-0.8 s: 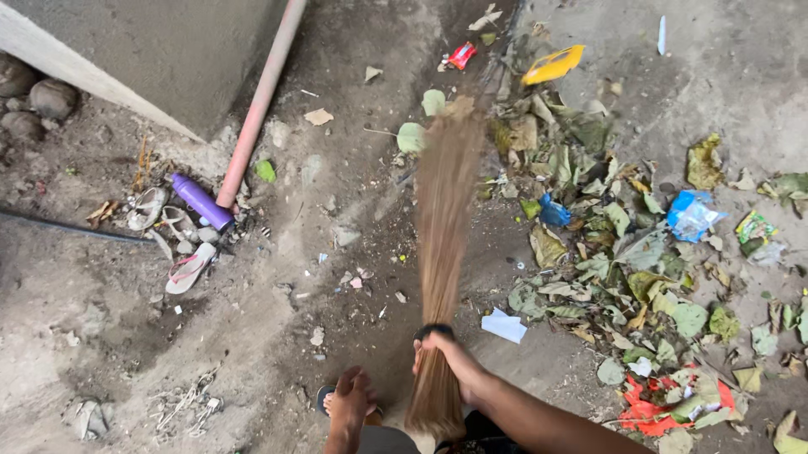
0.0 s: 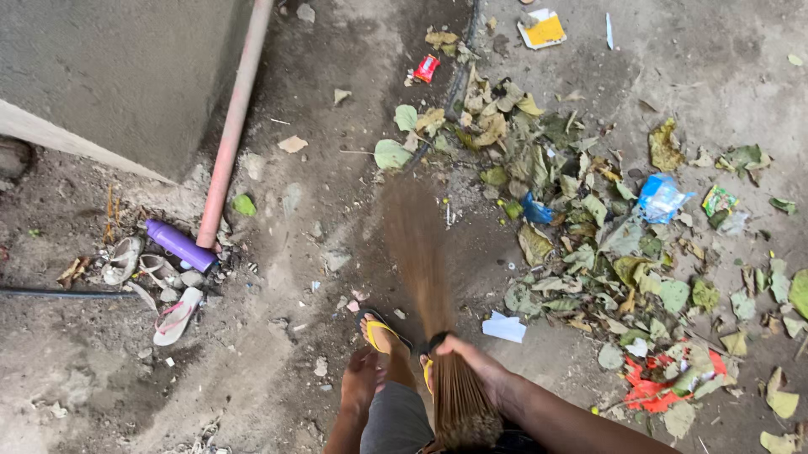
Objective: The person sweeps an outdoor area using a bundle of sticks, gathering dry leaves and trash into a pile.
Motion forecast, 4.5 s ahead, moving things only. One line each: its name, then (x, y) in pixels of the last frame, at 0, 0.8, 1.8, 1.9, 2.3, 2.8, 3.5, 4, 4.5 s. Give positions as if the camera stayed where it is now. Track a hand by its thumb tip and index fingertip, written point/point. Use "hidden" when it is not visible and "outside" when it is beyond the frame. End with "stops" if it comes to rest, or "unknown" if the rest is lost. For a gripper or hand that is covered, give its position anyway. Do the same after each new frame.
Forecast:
stick broom: (436, 318) (275, 274) (350, 117) (399, 107) (398, 186) (485, 168) (559, 168) (540, 134) (448, 293)
pile of dry leaves: (587, 233) (587, 233) (587, 233) (587, 233) (587, 233) (587, 233) (636, 161) (590, 208) (590, 208)
small red wrapper: (427, 68) (427, 68) (427, 68) (409, 23) (502, 32) stops
round pale green leaf: (391, 154) (391, 154) (385, 125) (384, 120) (404, 83) outside (471, 12) stops
left hand: (373, 354)/(371, 348) (303, 332)/(303, 329) (309, 323)/(308, 320) (317, 322)/(315, 321) (352, 277)/(352, 276) (383, 276)/(383, 275) (400, 246)/(396, 243) (396, 249)/(393, 245) (398, 294)/(396, 289)
right hand: (438, 349)/(426, 363) (286, 318)/(286, 337) (367, 116)/(361, 128) (376, 122)/(374, 136) (428, 194)/(416, 213) (490, 218)/(483, 235) (539, 229)/(538, 235) (520, 165)/(512, 178) (484, 312)/(475, 335)

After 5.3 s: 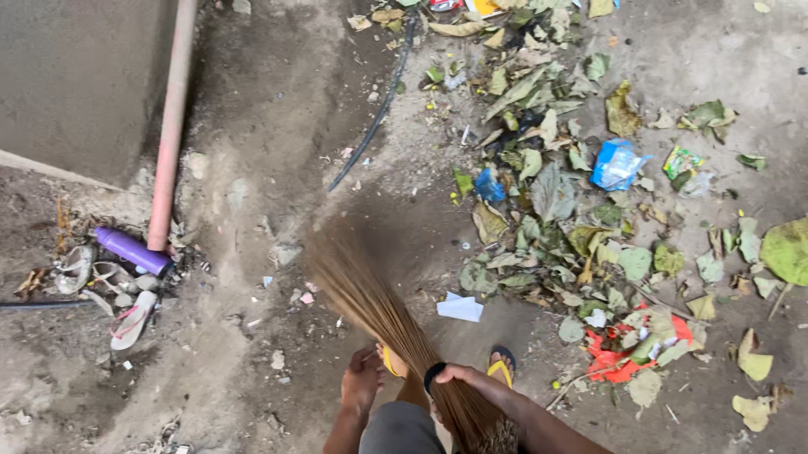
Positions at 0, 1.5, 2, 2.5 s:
stick broom: (399, 334) (624, 361) (685, 286) (618, 358)
pile of dry leaves: (562, 189) (687, 228) (676, 183) (741, 172)
white folded paper: (460, 308) (621, 213) (629, 186) (629, 186)
light blue plastic bag: (617, 165) (617, 165) (720, 161) (790, 136)
left hand: (374, 357)/(377, 351) (472, 404)/(465, 391) (481, 382)/(474, 369) (510, 334)/(502, 325)
right hand: (446, 374)/(436, 394) (656, 430)/(639, 445) (670, 346)/(669, 354) (662, 390)/(638, 400)

